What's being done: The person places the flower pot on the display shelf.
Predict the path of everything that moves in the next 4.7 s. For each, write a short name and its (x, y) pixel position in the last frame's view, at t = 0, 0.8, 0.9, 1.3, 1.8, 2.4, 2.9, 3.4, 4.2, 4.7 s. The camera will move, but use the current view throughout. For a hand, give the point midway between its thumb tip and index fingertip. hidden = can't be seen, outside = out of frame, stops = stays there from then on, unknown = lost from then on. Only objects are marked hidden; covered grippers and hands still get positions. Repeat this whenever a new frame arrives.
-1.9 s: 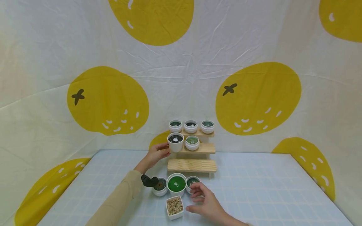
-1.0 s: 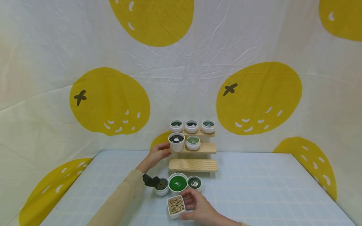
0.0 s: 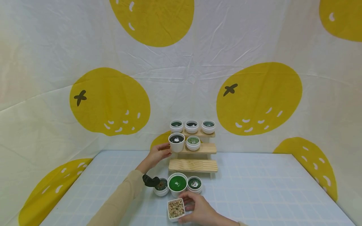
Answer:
square white pot with pebbles: (176, 210) (182, 204) (183, 202) (191, 196) (201, 190) (213, 180) (219, 167) (217, 157) (212, 147) (211, 145)
right hand: (178, 211) (183, 204) (184, 203) (192, 198) (203, 191) (215, 180) (221, 167) (219, 157) (215, 146) (214, 143)

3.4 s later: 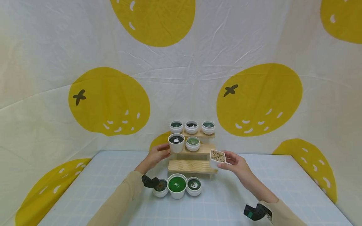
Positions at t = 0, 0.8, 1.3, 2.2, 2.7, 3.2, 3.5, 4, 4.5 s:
square white pot with pebbles: (217, 158) (212, 148) (211, 146) stops
right hand: (219, 158) (215, 147) (214, 144) (213, 141) (214, 141) (217, 148) (213, 157) (207, 171) (204, 185)

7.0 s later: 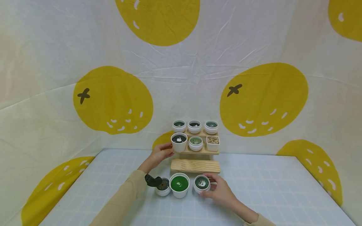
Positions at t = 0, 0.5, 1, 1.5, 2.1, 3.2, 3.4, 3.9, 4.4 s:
small round white pot with dark green and white top: (202, 184) (201, 174) (193, 167) (188, 164) (184, 163) (180, 161) stops
right hand: (201, 186) (200, 176) (192, 169) (187, 165) (184, 164) (183, 163) (182, 162) (181, 162) (184, 165)

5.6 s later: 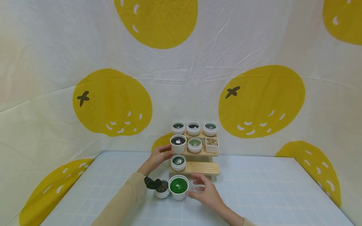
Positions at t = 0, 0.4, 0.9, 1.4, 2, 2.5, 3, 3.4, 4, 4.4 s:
large round white pot with bright green top: (179, 187) (179, 187) (179, 187) (179, 187) (179, 187) (180, 188) (185, 185) (192, 183) (201, 179) (204, 175)
right hand: (188, 185) (187, 189) (183, 192) (180, 191) (178, 189) (180, 189) (185, 186) (191, 185) (201, 181) (204, 176)

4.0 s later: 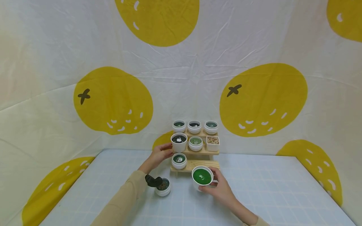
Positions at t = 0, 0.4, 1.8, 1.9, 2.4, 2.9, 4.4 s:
large round white pot with bright green top: (202, 178) (205, 173) (197, 164) (197, 164) (197, 161) stops
right hand: (202, 180) (205, 175) (197, 165) (197, 165) (197, 163) (197, 162) (200, 161)

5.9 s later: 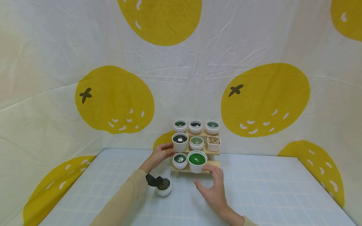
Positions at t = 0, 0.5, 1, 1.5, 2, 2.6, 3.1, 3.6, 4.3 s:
right hand: (198, 177) (191, 184) (183, 186) (178, 186) (172, 186) (168, 187) (165, 188) (163, 189) (166, 194)

